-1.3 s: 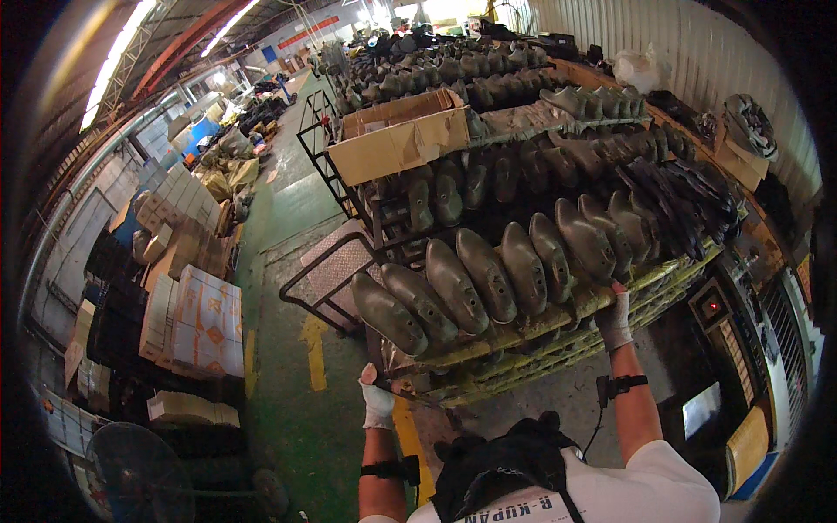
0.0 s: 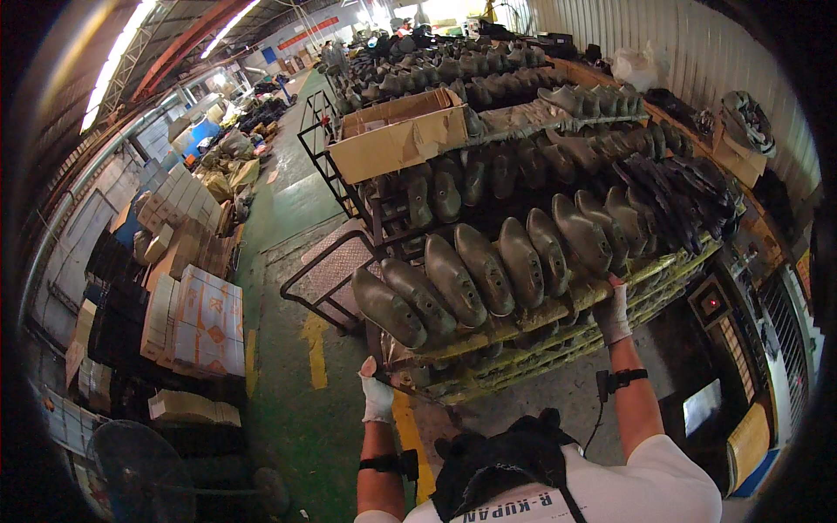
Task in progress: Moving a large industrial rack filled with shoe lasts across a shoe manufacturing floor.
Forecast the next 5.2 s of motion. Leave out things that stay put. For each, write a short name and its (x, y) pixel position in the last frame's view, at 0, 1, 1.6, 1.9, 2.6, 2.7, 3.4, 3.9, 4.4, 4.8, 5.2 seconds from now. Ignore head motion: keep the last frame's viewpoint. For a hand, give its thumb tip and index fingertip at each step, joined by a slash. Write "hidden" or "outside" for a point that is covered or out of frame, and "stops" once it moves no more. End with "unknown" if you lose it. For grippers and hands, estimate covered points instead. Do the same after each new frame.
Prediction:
left hand: (368, 360)/(382, 358) (364, 364)/(378, 358) (355, 371)/(367, 365) (366, 359)/(379, 357) (372, 358)/(384, 353) (369, 359)/(381, 355) stops

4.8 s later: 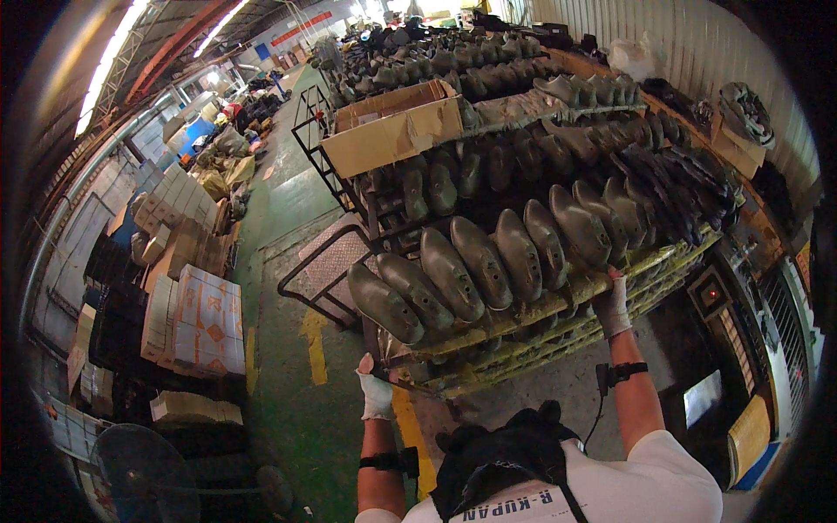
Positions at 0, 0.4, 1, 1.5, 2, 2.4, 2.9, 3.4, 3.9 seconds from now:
yellow metal rack of shoe lasts: (535, 281) (534, 282) (536, 282) (535, 282) (534, 282) (535, 281) (535, 281) (536, 283) (553, 276)

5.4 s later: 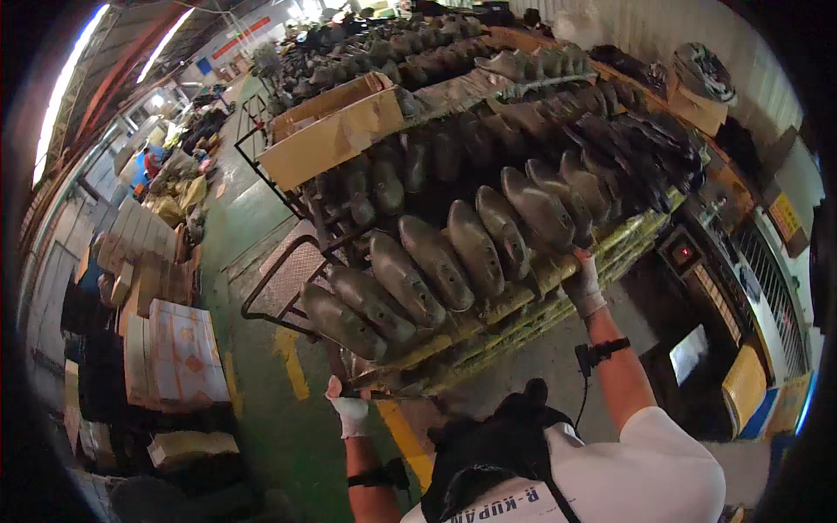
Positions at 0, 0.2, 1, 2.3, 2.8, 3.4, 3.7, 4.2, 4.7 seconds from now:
yellow metal rack of shoe lasts: (504, 275) (518, 264) (528, 248) (512, 270) (508, 267) stops
left hand: (334, 378)/(341, 360) (335, 373)/(341, 354) (323, 368)/(334, 349) (359, 371)/(372, 366) (361, 372)/(367, 367) (346, 359)/(352, 358) (354, 357)/(355, 355) (365, 369)/(356, 361) (372, 375)/(352, 363)
right hand: (584, 250)/(562, 242) (580, 252)/(567, 247) (567, 243)/(556, 244) (594, 247)/(580, 235) (589, 245)/(572, 232) (576, 243)/(554, 233) (578, 242)/(558, 236) stops

